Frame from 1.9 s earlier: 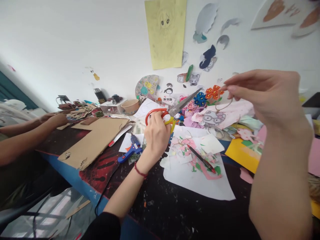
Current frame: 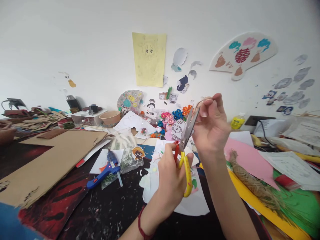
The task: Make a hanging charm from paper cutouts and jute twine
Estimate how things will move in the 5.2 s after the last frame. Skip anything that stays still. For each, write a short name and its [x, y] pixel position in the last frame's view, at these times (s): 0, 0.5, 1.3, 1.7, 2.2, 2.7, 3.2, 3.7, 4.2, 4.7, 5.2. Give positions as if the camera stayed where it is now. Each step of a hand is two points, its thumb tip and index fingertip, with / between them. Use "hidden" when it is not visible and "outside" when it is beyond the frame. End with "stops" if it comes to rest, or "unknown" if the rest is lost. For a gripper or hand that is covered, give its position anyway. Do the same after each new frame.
scissors with red and yellow handles: [181, 147] [181, 148] [183, 149] [182, 148] [177, 142] [155, 111] [173, 92] [183, 96] [187, 97] [185, 94] [194, 108]
paper cutout charm on a jute twine loop: [178, 129] [181, 126] [183, 126] [183, 125] [193, 126] [183, 127] [182, 118] [190, 117] [202, 118] [200, 110] [208, 112]
left hand: [190, 152]/[180, 155] [188, 154]/[181, 155] [189, 155]/[181, 159] [188, 154]/[179, 161] [186, 155]/[174, 146] [177, 118]/[162, 117] [182, 106]/[170, 101] [188, 108]/[177, 102] [196, 110]/[185, 105] [195, 99]/[178, 99] [196, 119]/[184, 110]
right hand: [212, 103]/[205, 86] [213, 101]/[209, 94] [217, 101]/[216, 95] [217, 100]/[215, 94] [216, 99]/[215, 94] [205, 102]/[204, 96] [210, 101]/[207, 100] [223, 92]/[217, 95] [229, 90]/[225, 96] [239, 87]/[228, 93] [250, 87]/[244, 89]

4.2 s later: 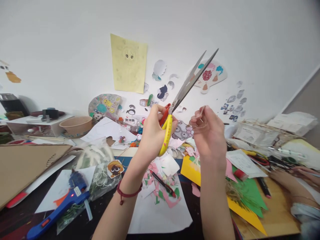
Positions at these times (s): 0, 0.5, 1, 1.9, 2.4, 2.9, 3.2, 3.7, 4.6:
scissors with red and yellow handles: [171, 109] [169, 106] [177, 120] [179, 121] [179, 121] [177, 122] [177, 123] [174, 122] [173, 111]
paper cutout charm on a jute twine loop: [185, 130] [183, 123] [189, 125] [195, 128] [195, 129] [193, 128] [192, 129] [189, 127] [191, 115]
left hand: [179, 122]/[169, 117] [178, 112]/[162, 111] [180, 131]/[168, 121] [186, 130]/[171, 127] [184, 131]/[169, 129] [181, 132]/[165, 129] [179, 131]/[164, 129] [180, 131]/[163, 129] [191, 124]/[171, 120]
right hand: [206, 107]/[203, 111] [213, 105]/[205, 109] [221, 106]/[217, 107] [221, 106]/[213, 108] [221, 107]/[215, 108] [220, 108]/[215, 109] [222, 107]/[214, 110] [223, 106]/[216, 110] [190, 116]/[188, 121]

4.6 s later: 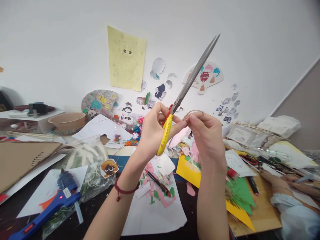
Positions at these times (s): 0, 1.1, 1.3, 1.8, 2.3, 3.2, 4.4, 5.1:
scissors with red and yellow handles: [173, 109] [175, 112] [175, 112] [179, 112] [188, 122] [180, 119] [171, 112] [164, 105]
paper cutout charm on a jute twine loop: [190, 114] [178, 136] [176, 140] [191, 128] [230, 100] [228, 107] [203, 121] [173, 143]
left hand: [190, 123]/[170, 119] [192, 127]/[170, 121] [192, 127]/[170, 121] [191, 123]/[172, 119] [193, 133]/[179, 125] [190, 131]/[171, 126] [181, 120]/[166, 124] [185, 120]/[165, 116]
right hand: [189, 116]/[187, 121] [185, 122]/[186, 124] [184, 122]/[184, 125] [194, 114]/[194, 116] [214, 109]/[214, 112] [206, 113]/[205, 113] [205, 113]/[205, 115] [178, 124]/[178, 127]

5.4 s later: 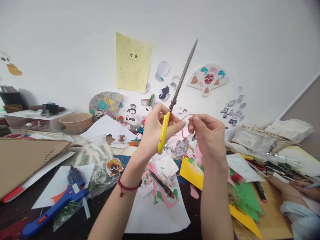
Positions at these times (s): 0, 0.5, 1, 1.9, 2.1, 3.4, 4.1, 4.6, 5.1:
scissors with red and yellow handles: [170, 108] [180, 114] [189, 123] [191, 124] [191, 123] [182, 125] [172, 111] [165, 107] [169, 112]
paper cutout charm on a jute twine loop: [182, 145] [202, 131] [207, 130] [204, 137] [203, 139] [213, 144] [190, 146] [190, 135] [203, 137]
left hand: [191, 122]/[172, 119] [192, 123]/[177, 119] [199, 134]/[182, 126] [204, 132]/[185, 130] [203, 132]/[184, 130] [190, 135]/[171, 129] [190, 123]/[172, 119] [183, 119]/[166, 117] [175, 124]/[162, 118]
right hand: [193, 118]/[190, 119] [216, 110]/[211, 113] [220, 110]/[218, 113] [223, 111]/[220, 112] [223, 111]/[220, 112] [220, 114]/[220, 115] [187, 126]/[186, 127] [190, 122]/[187, 122] [199, 117]/[199, 116]

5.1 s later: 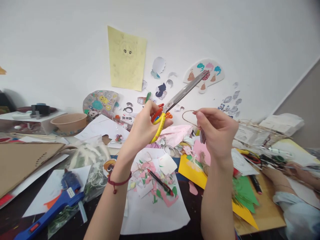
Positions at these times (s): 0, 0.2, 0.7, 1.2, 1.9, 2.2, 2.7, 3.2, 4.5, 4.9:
scissors with red and yellow handles: [166, 109] [166, 112] [170, 117] [173, 118] [167, 115] [162, 118] [160, 127] [159, 131] stops
paper cutout charm on a jute twine loop: [202, 134] [206, 135] [211, 134] [210, 133] [213, 134] [213, 135] [220, 133] [226, 134] [229, 135] [231, 135]
left hand: [172, 122]/[159, 115] [173, 128]/[160, 115] [178, 131]/[164, 121] [182, 131]/[164, 123] [174, 125]/[160, 123] [168, 130]/[158, 122] [164, 139]/[152, 132] [163, 143]/[150, 137] [160, 142]/[150, 133] [164, 143]/[152, 133]
right hand: [197, 114]/[197, 113] [202, 113]/[200, 113] [212, 110]/[211, 108] [211, 110]/[210, 108] [212, 111]/[212, 109] [210, 113]/[209, 113] [206, 124]/[208, 126] [207, 125]/[208, 128] [207, 125]/[209, 128] [208, 125]/[211, 126]

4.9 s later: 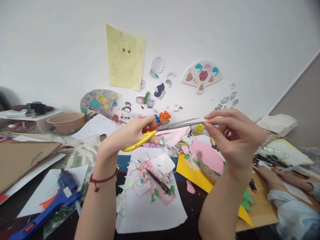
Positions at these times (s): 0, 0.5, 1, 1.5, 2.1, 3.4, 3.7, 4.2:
scissors with red and yellow handles: [158, 129] [159, 130] [159, 130] [158, 130] [158, 130] [170, 108] [169, 107] [171, 105]
paper cutout charm on a jute twine loop: [226, 134] [226, 134] [226, 134] [226, 134] [225, 134] [202, 140] [198, 140] [197, 132]
left hand: [162, 141]/[150, 132] [162, 142]/[149, 135] [163, 143]/[150, 136] [162, 143]/[148, 136] [161, 143]/[148, 137] [186, 118]/[168, 118] [184, 117]/[167, 119] [182, 115]/[165, 114]
right hand: [205, 124]/[207, 126] [204, 124]/[206, 127] [205, 124]/[206, 127] [205, 124]/[206, 127] [205, 124]/[206, 127] [191, 121]/[191, 117] [190, 120]/[191, 122] [195, 115]/[193, 120]

